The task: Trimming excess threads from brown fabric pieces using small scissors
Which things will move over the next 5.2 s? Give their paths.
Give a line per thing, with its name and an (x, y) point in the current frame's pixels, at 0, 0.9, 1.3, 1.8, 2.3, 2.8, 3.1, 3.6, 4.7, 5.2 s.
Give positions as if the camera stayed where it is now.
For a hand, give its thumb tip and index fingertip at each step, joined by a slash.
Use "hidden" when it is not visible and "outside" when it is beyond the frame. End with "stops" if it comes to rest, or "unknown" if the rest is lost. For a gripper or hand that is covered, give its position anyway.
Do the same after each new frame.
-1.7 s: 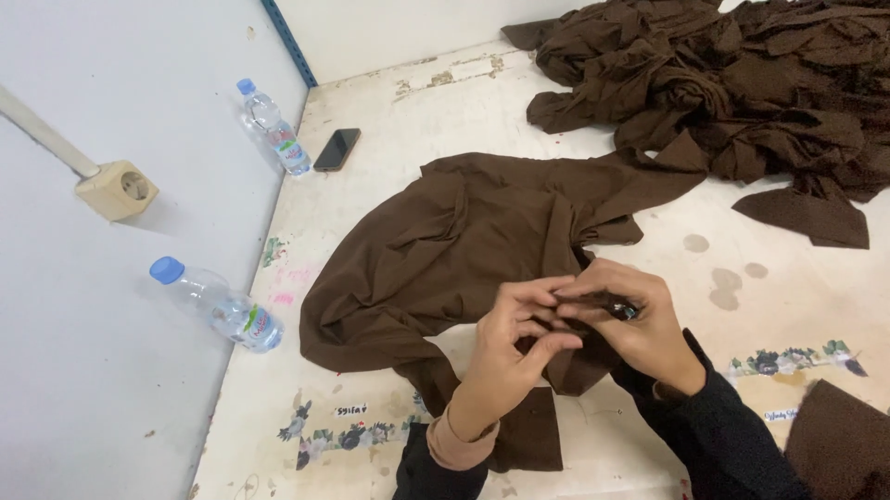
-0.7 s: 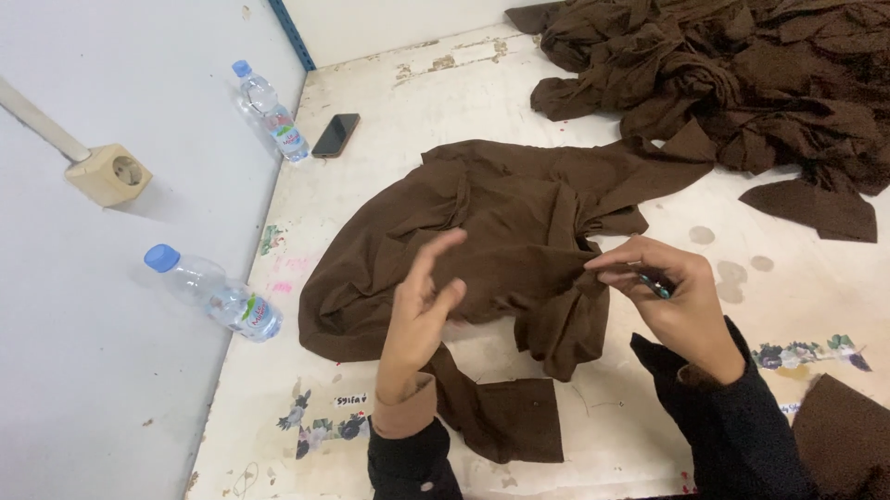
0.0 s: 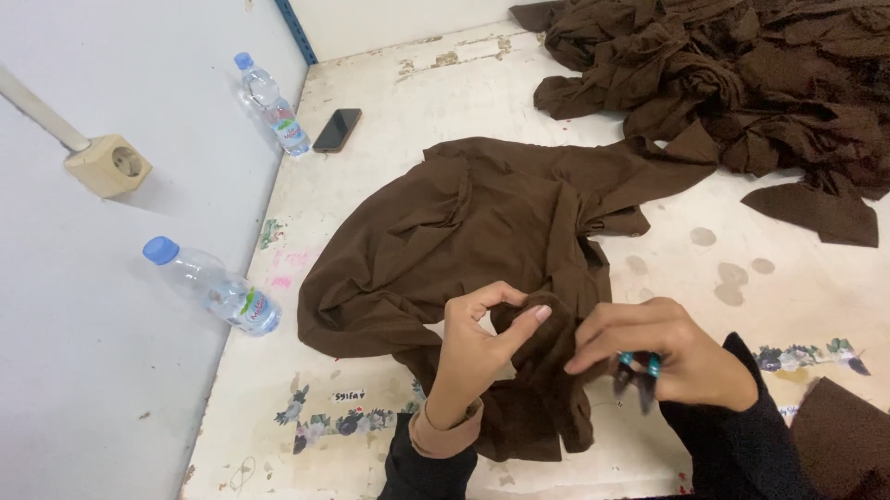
brown long-sleeved shirt: (489, 247) (489, 240) (495, 240) (500, 244) (514, 250) (543, 252) (521, 241) stops
small black and teal thread snips: (637, 372) (625, 309) (613, 322) (632, 317) (855, 229) (718, 264) (700, 273) (673, 292) (621, 280) (654, 277)
left hand: (544, 307)/(530, 321) (554, 308)/(542, 311) (551, 309)/(538, 317) (563, 324)/(551, 313) (494, 401)/(486, 394) (591, 286)/(585, 292) (579, 284)/(580, 277) (588, 288)/(591, 268) (565, 281)/(573, 281) (577, 287)/(580, 289)
right hand: (588, 372)/(571, 370) (597, 298)/(563, 294) (579, 302)/(557, 292) (571, 309)/(568, 323) (793, 192)/(808, 181) (664, 253)/(636, 220) (639, 260)/(638, 280) (609, 277)/(608, 253) (599, 275)/(610, 267) (622, 276)/(618, 250)

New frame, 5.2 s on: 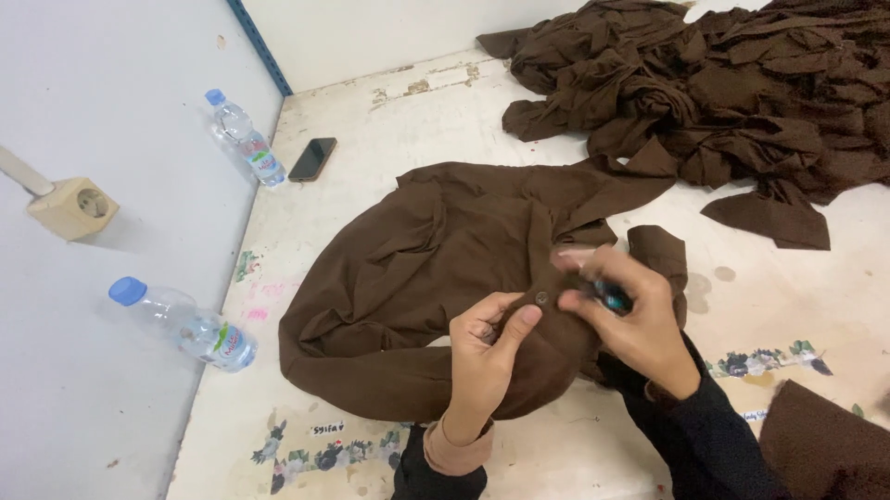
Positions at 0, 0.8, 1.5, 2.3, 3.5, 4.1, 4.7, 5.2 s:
brown long-sleeved shirt: (476, 267) (482, 267) (483, 267) (473, 262) (450, 273) (460, 265) (469, 265) (469, 265)
small black and teal thread snips: (609, 294) (604, 300) (592, 322) (571, 348) (579, 345) (630, 312) (588, 321) (575, 315)
left hand: (536, 309)/(541, 310) (522, 323)/(529, 323) (534, 329)/(540, 329) (522, 283)/(549, 315) (508, 320)/(516, 281) (512, 309)/(511, 275) (537, 319)/(540, 332) (516, 315)/(511, 280)
right hand: (580, 295)/(574, 270) (560, 301)/(556, 291) (569, 325)/(555, 311) (545, 333)/(523, 342) (526, 322)/(520, 300) (582, 288)/(575, 301) (540, 290)/(540, 281) (523, 309)/(533, 277)

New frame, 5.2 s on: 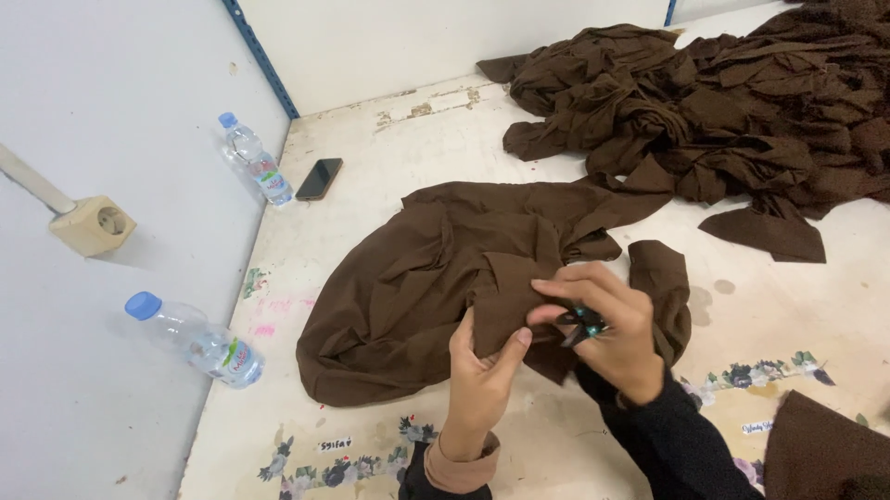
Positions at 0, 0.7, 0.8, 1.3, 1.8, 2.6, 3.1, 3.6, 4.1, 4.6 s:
small black and teal thread snips: (583, 325) (571, 348) (567, 343) (606, 313) (802, 368) (667, 331) (560, 355) (572, 329) (622, 323) (622, 333)
left hand: (525, 325)/(519, 292) (547, 336)/(529, 314) (540, 340)/(536, 306) (538, 322)/(537, 311) (519, 308)/(522, 332) (521, 310)/(516, 320) (482, 296)/(475, 326) (493, 301)/(487, 324) (518, 310)/(522, 305) (518, 305)/(516, 301)
right hand: (533, 320)/(541, 288) (511, 366)/(514, 306) (518, 326)/(517, 298) (557, 302)/(551, 312) (827, 377)/(741, 375) (609, 303)/(607, 332) (510, 358)/(508, 319) (524, 319)/(525, 330) (570, 299)/(571, 267) (584, 321)/(573, 331)

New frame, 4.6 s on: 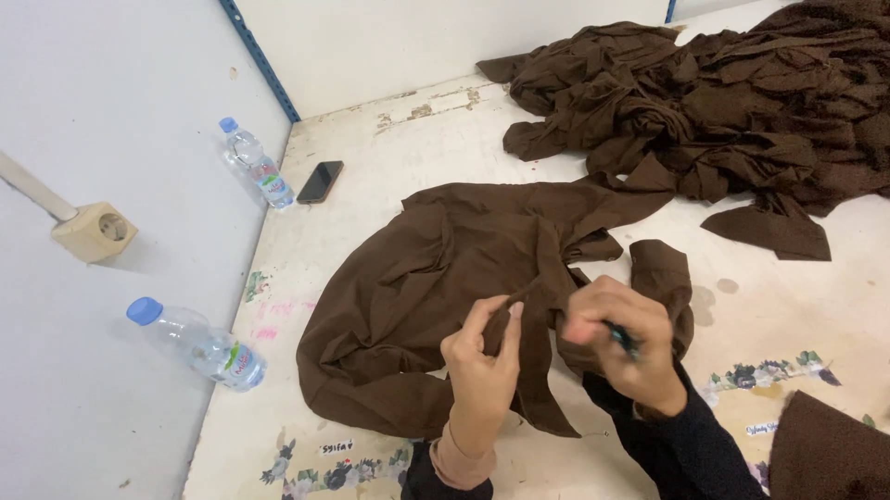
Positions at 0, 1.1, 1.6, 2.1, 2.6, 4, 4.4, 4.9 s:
small black and teal thread snips: (622, 339) (575, 313) (668, 261) (658, 259) (607, 325) (655, 291) (666, 248) (583, 270)
left hand: (516, 310)/(514, 306) (482, 295)/(477, 281) (559, 321)/(521, 353) (491, 309)/(504, 289) (468, 303)/(509, 279) (491, 311)/(471, 286) (504, 315)/(518, 293) (530, 338)/(537, 315)
right hand: (582, 327)/(572, 336) (529, 313)/(524, 294) (624, 231)/(615, 235) (632, 231)/(626, 265) (541, 300)/(547, 283) (623, 278)/(593, 287) (639, 226)/(631, 239) (552, 259)/(550, 260)

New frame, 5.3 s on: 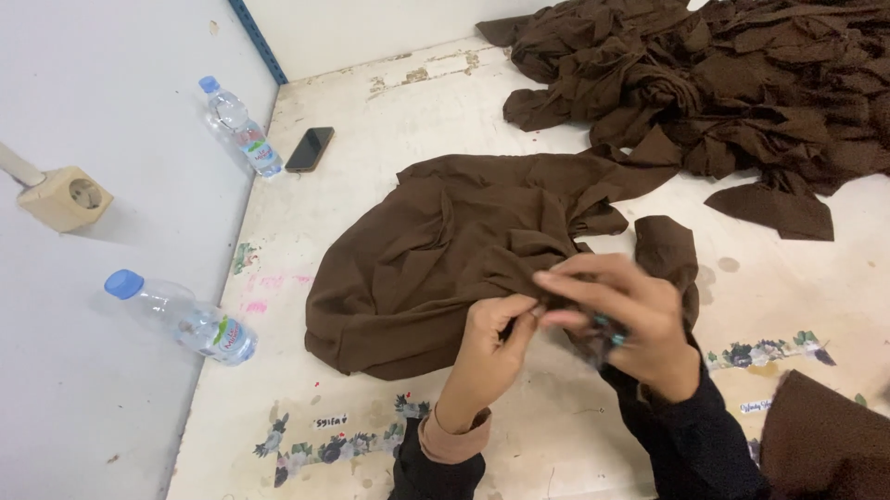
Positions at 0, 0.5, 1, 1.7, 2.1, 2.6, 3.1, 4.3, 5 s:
brown long-sleeved shirt: (481, 253) (487, 253) (492, 255) (483, 268) (484, 268) (485, 266) (482, 266) (468, 271) (475, 268)
small black and teal thread snips: (606, 337) (626, 299) (620, 301) (604, 301) (579, 318) (573, 308) (565, 303) (571, 287) (665, 223)
left hand: (533, 307)/(549, 315) (549, 304)/(522, 266) (566, 319)/(529, 287) (532, 310)/(543, 316) (537, 316)/(554, 325) (526, 315)/(529, 320) (528, 315)/(534, 317) (477, 302)/(504, 330) (421, 307)/(473, 243)
right hand: (547, 308)/(549, 277) (562, 293)/(558, 294) (560, 289)/(556, 288) (607, 327)/(570, 274) (567, 330)/(564, 306) (561, 319)/(566, 294) (556, 312)/(558, 293) (538, 280)/(501, 283) (632, 212)/(620, 199)

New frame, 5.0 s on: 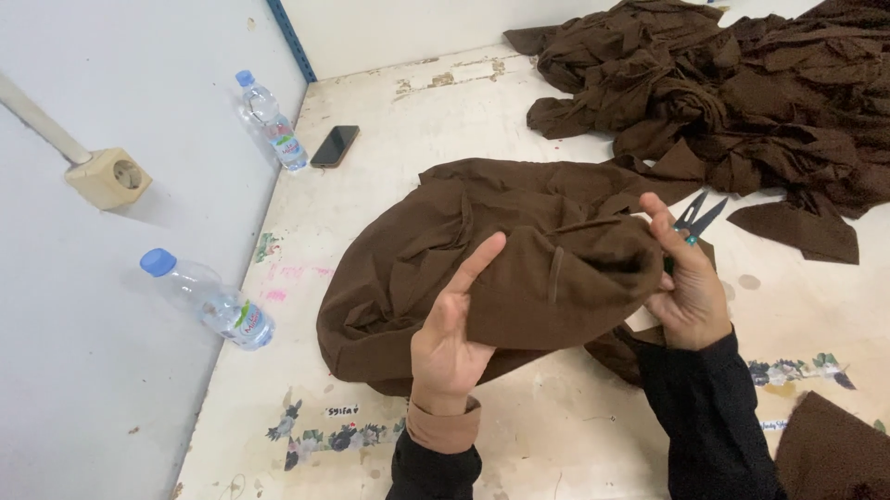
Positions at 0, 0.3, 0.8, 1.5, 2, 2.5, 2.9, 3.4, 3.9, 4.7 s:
brown long-sleeved shirt: (501, 261) (498, 258) (501, 250) (505, 254) (507, 253) (496, 251) (490, 250) (505, 245) (516, 246) (517, 259)
small black and teal thread snips: (691, 229) (696, 226) (677, 240) (649, 296) (632, 316) (630, 309) (635, 310) (617, 295) (600, 303) (712, 245)
left hand: (449, 292)/(502, 236) (453, 322)/(515, 248) (483, 270)/(463, 233) (527, 298)/(535, 324) (555, 324)/(543, 309) (546, 302)/(541, 314) (571, 306)/(566, 261) (557, 288)/(554, 287) (556, 282)/(549, 290) (549, 307)/(521, 312)
right hand: (658, 216)/(646, 204) (676, 231)/(650, 184) (627, 235)/(634, 202) (578, 285)/(594, 284) (569, 304)/(571, 291) (569, 302)/(565, 289) (574, 309)/(568, 303) (561, 292)/(559, 286) (562, 283)/(563, 282) (662, 226)/(657, 204)

